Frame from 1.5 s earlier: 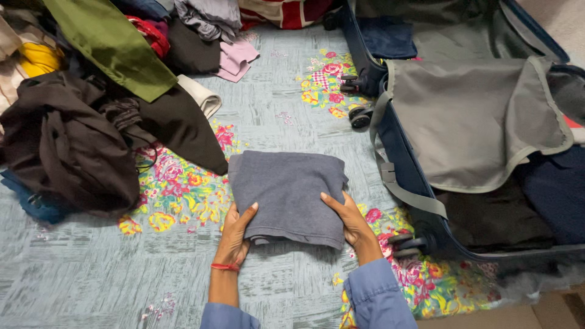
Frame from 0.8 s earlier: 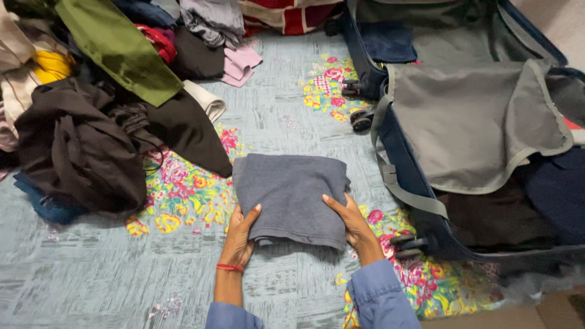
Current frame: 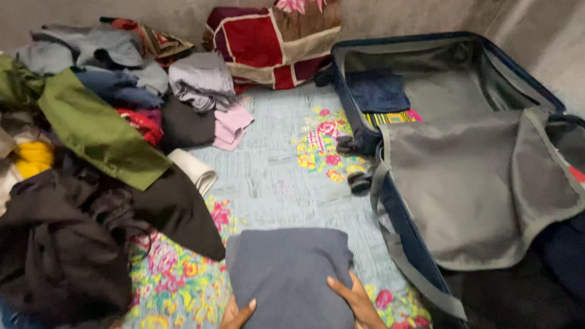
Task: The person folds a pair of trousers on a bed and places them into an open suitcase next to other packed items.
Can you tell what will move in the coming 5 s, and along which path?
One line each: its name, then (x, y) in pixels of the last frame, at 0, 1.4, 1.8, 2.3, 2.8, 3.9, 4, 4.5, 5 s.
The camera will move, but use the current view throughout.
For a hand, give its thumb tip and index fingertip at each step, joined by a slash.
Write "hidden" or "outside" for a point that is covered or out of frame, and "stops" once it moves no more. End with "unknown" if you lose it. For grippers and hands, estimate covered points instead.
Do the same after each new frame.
folded grey-blue garment: (289, 279) (311, 260) (389, 216) (394, 191) (442, 125) (460, 103) (455, 114) (459, 109) (489, 101)
left hand: (251, 293)/(245, 269) (269, 286)/(257, 265) (349, 245)/(315, 218) (354, 216)/(327, 194) (413, 139)/(385, 127) (442, 122)/(418, 109) (435, 134)/(415, 115) (430, 132)/(418, 116) (469, 126)/(453, 106)
right hand: (329, 277)/(327, 263) (358, 256)/(356, 240) (438, 215)/(424, 205) (442, 190)/(427, 184) (484, 132)/(470, 134) (490, 110)/(487, 98) (487, 121)/(489, 113) (488, 120)/(499, 102) (490, 135)/(497, 115)

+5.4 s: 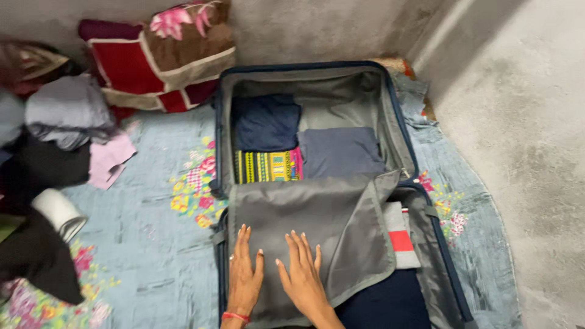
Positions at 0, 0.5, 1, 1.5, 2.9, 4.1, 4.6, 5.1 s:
left hand: (260, 253)/(247, 228) (180, 320)/(164, 292) outside outside outside outside outside outside
right hand: (279, 263)/(289, 237) outside/(212, 301) outside outside outside/(162, 325) outside outside outside/(142, 312)

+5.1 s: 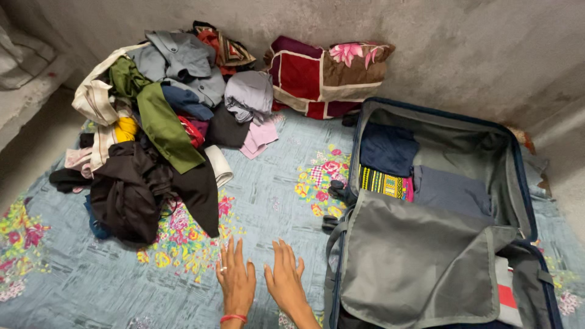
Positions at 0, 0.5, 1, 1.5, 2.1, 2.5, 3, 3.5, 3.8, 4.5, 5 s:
dark brown drawstring trousers: (129, 193) (129, 193) (129, 193) (123, 181) (114, 183) (133, 182) (136, 187) (135, 183) (133, 183) (128, 182) (128, 183)
left hand: (250, 262)/(239, 240) (251, 259)/(242, 237) (204, 234)/(200, 212) (120, 198)/(106, 190) (100, 197)/(114, 194) (116, 189)/(128, 185) (123, 186)/(134, 184) (122, 187)/(132, 184) (120, 186)/(130, 183) (121, 191)/(130, 189) (121, 194)/(130, 193)
right hand: (267, 267)/(277, 243) (258, 269)/(267, 245) (218, 245)/(232, 226) (118, 214)/(134, 195) (129, 215)/(135, 192) (153, 217)/(164, 193) (156, 217)/(172, 196) (152, 213)/(165, 196) (153, 213)/(165, 191) (142, 208)/(152, 191) (146, 212)/(161, 194)

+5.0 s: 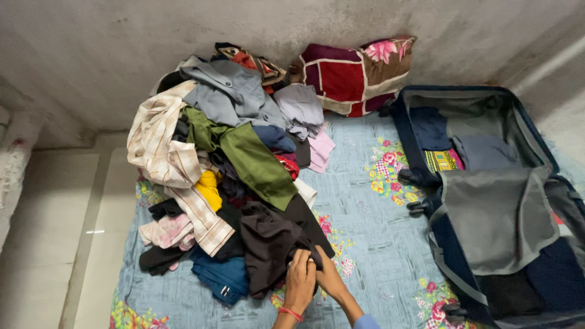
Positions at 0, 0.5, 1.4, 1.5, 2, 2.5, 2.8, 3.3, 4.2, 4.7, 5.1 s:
dark brown drawstring trousers: (271, 244) (270, 244) (326, 244) (342, 247) (435, 254) (418, 293) (359, 291) (394, 271) (352, 258) (353, 271) (352, 271)
left hand: (310, 260)/(311, 255) (313, 261)/(312, 254) (339, 278)/(327, 244) (354, 274)/(343, 247) (391, 253)/(392, 239) (400, 279)/(404, 269) (336, 291)/(340, 280) (319, 269)/(320, 257) (303, 284)/(301, 271) (298, 288)/(297, 278) (298, 284)/(295, 275)
right hand: (312, 267)/(313, 244) (313, 269)/(310, 247) (378, 238)/(373, 231) (399, 235)/(389, 228) (483, 228)/(459, 233) (391, 295)/(380, 266) (381, 274)/(375, 259) (450, 244)/(443, 239) (367, 269)/(370, 265) (362, 276)/(367, 270) (360, 275)/(367, 270)

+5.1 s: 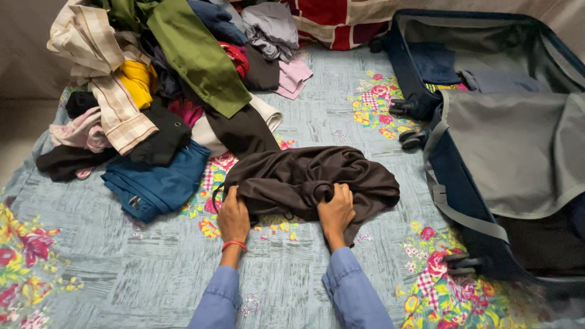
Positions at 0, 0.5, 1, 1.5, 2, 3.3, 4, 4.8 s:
dark brown drawstring trousers: (309, 181) (309, 179) (303, 181) (311, 214) (308, 221) (306, 175) (313, 151) (331, 161)
left hand: (239, 198)/(237, 187) (237, 196)/(236, 186) (187, 163)/(188, 161) (264, 237)/(259, 232) (266, 177)/(242, 181) (192, 171)/(195, 175) (298, 197)/(269, 168) (287, 176)/(308, 176)
right hand: (322, 193)/(332, 188) (324, 192)/(332, 187) (416, 160)/(405, 156) (380, 209)/(383, 188) (327, 164)/(340, 146) (319, 230)/(314, 203) (363, 127)/(349, 125) (413, 124)/(393, 117)

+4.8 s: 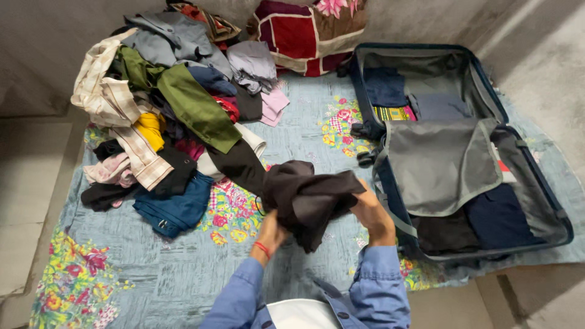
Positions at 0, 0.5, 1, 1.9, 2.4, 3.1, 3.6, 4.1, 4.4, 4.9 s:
dark brown drawstring trousers: (306, 199) (271, 204) (268, 186) (256, 174) (257, 169) (252, 166) (259, 171) (289, 194) stops
left hand: (279, 204)/(293, 201) (166, 200)/(165, 193) (174, 172)/(177, 175) (227, 175)/(228, 168) (234, 205)/(220, 199) (260, 200)/(242, 178) (241, 194)/(240, 193) (249, 201)/(252, 201) (270, 232)/(265, 238) (245, 230)/(247, 226)
right hand: (348, 189)/(339, 182) (350, 199)/(353, 193) (383, 180)/(388, 173) (327, 180)/(329, 172) (290, 200)/(294, 195) (280, 200)/(277, 194) (295, 209)/(304, 206) (361, 191)/(375, 194) (304, 220)/(306, 225) (309, 216)/(305, 220)

